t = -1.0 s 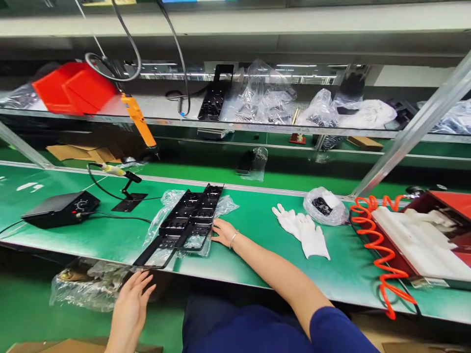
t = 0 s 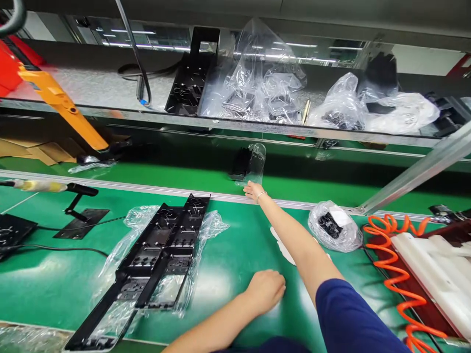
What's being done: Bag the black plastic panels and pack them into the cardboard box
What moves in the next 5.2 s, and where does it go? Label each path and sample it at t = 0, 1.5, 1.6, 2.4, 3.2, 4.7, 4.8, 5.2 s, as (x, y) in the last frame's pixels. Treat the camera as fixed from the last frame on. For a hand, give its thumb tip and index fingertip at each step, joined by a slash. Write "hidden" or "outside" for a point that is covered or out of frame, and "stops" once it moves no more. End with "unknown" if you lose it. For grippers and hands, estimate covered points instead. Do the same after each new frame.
long black plastic panel: (241, 164) (245, 163) (246, 170) (233, 245) stops
long clear plastic bag: (256, 163) (259, 158) (259, 164) (251, 230) (264, 244) stops
right hand: (248, 179)/(247, 182) (248, 171)/(248, 175) (253, 176)/(252, 181) (247, 271)/(245, 260) (341, 323)/(334, 323) unknown

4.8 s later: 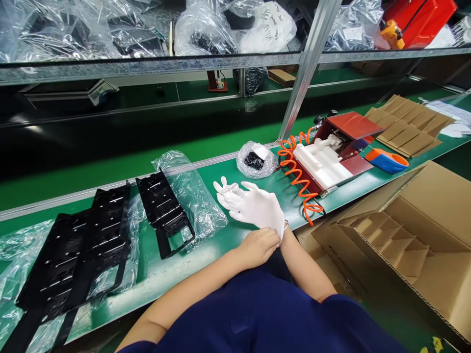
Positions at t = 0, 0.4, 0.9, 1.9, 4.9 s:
left hand: (276, 245)/(276, 251) (274, 250)/(273, 256) (245, 225)/(250, 226) (239, 213)/(241, 215) (273, 203)/(274, 187)

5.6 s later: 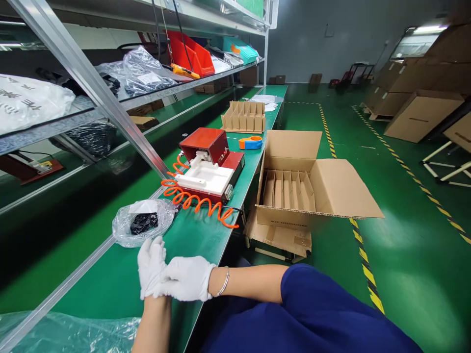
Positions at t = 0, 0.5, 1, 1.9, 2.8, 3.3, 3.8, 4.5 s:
open cardboard box with dividers: (297, 188) (297, 188) (296, 195) (328, 227) (318, 226) (294, 203) (296, 201) (144, 293)
left hand: (155, 242)/(148, 238) (207, 232)/(201, 223) unknown
right hand: (150, 307)/(164, 298) (276, 208)/(274, 208) (288, 222)/(293, 217) (312, 272)/(314, 269) (317, 277)/(318, 277) (282, 237)/(285, 234) (268, 232)/(266, 224) outside

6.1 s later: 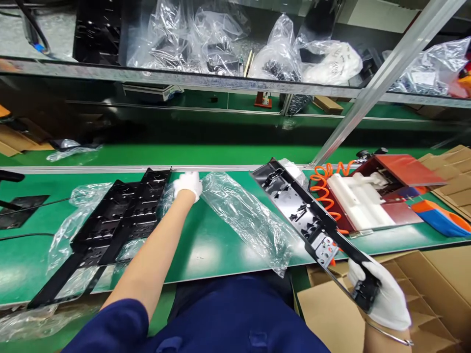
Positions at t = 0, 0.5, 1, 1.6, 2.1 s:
long black plastic panel: (309, 222) (273, 247) (274, 245) (272, 241) (277, 242)
long clear plastic bag: (247, 218) (233, 194) stops
left hand: (205, 182)/(201, 178) (194, 221)/(204, 199) (196, 221)/(207, 202) (198, 216)/(206, 202) (205, 222)/(214, 206)
right hand: (359, 257)/(352, 260) (346, 252)/(334, 247) (344, 244)/(336, 249) (348, 248)/(333, 245) (348, 242)/(336, 247)

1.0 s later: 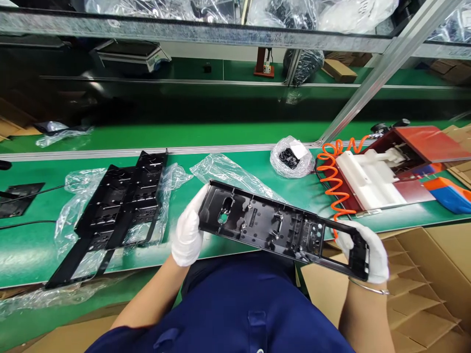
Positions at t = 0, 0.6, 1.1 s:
left hand: (196, 205)/(208, 185) (198, 200)/(206, 185) (206, 207)/(215, 189)

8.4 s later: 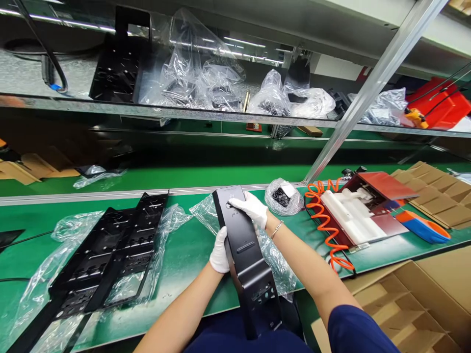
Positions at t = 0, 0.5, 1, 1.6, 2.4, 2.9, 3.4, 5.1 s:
long black plastic panel: (247, 255) (244, 242) (296, 250) (299, 249) (298, 268) (407, 277) (417, 286) (365, 224)
left hand: (227, 225)/(251, 222) (215, 224)/(237, 212) (252, 231)/(246, 206) unknown
right hand: (228, 198)/(230, 199) (273, 269)/(263, 252) (341, 299)/(327, 272) (369, 314)/(344, 276) (370, 314)/(338, 280) outside/(456, 315) outside/(454, 321) unknown

